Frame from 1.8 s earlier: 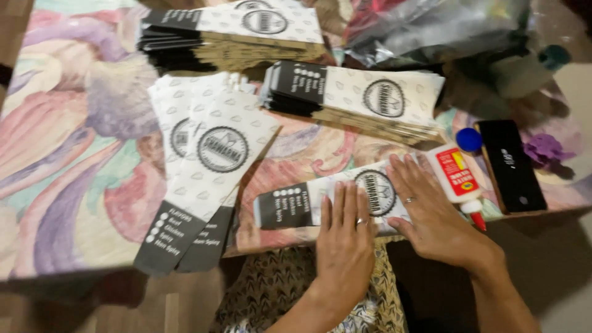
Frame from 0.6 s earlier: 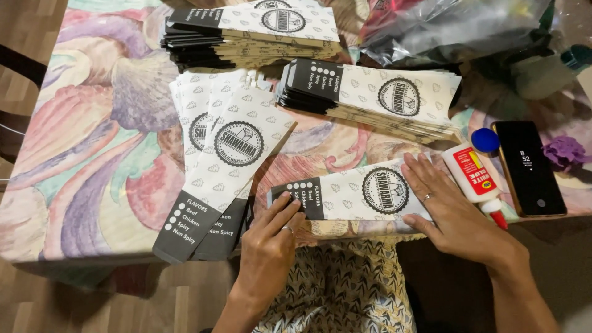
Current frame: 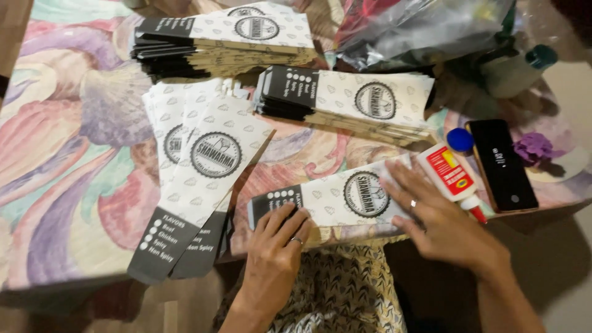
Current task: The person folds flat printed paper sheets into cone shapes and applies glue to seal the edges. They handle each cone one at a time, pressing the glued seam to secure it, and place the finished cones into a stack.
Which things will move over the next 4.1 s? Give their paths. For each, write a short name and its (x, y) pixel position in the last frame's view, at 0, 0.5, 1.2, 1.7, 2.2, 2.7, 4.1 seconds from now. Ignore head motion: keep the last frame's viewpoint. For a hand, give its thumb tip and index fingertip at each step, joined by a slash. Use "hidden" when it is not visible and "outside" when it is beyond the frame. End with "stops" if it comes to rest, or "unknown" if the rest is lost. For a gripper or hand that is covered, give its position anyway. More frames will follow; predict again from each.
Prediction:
printed shawarma paper cone: (335, 198) (337, 199) (337, 195) (335, 199) (338, 193) (341, 195) (187, 176)
printed shawarma paper cone: (348, 95) (348, 95) (348, 95) (348, 95) (348, 95) (348, 95) (345, 194)
left hand: (309, 234)/(310, 220) (311, 232)/(312, 222) (311, 236)/(314, 222) (342, 215)/(339, 200) (311, 214)/(260, 183) (336, 246)/(299, 184) (294, 229)/(310, 209)
right hand: (393, 223)/(379, 180) (385, 226)/(376, 216) (340, 204)/(335, 181) (350, 219)/(344, 166) (368, 221)/(389, 149) (402, 264)/(423, 202) (401, 229)/(399, 218)

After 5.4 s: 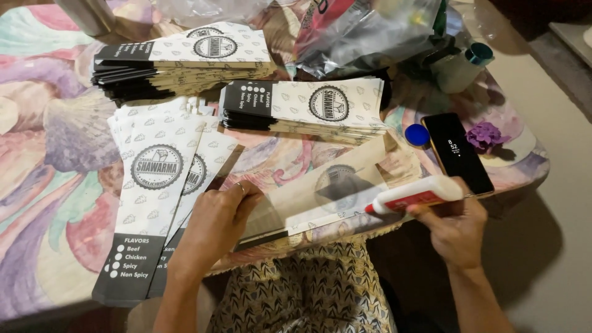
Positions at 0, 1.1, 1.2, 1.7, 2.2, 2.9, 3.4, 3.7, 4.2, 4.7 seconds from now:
printed shawarma paper cone: (314, 196) (312, 191) (312, 190) (312, 202) (310, 201) (309, 200) (310, 208) (314, 232) (330, 267) (309, 202)
white glue bottle with red nozzle: (418, 195) (278, 233) (287, 227) (405, 170) stops
left hand: (256, 199)/(257, 197) (236, 206)/(256, 201) (247, 206)/(257, 203) (257, 259)/(288, 227) (258, 254)/(285, 224) (274, 242)/(268, 214) (281, 259)/(278, 232) (275, 264)/(270, 244) (271, 269)/(265, 260) (272, 239)/(267, 222)
right hand: (412, 207)/(432, 189) (287, 246)/(295, 225) (303, 234)/(310, 221) (413, 164)/(420, 146) (353, 215)/(349, 206) (354, 213)/(348, 204) (352, 238)/(348, 213) (371, 236)/(362, 222) (383, 237)/(381, 227) (371, 224)/(359, 217)

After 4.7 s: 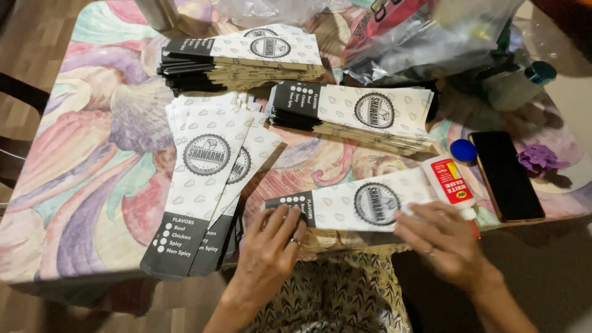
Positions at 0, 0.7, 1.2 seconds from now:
left hand: (305, 237)/(303, 220) (312, 253)/(312, 222) (362, 237)/(365, 196)
right hand: (410, 234)/(398, 226) (364, 225)/(374, 216) (390, 217)/(402, 172)

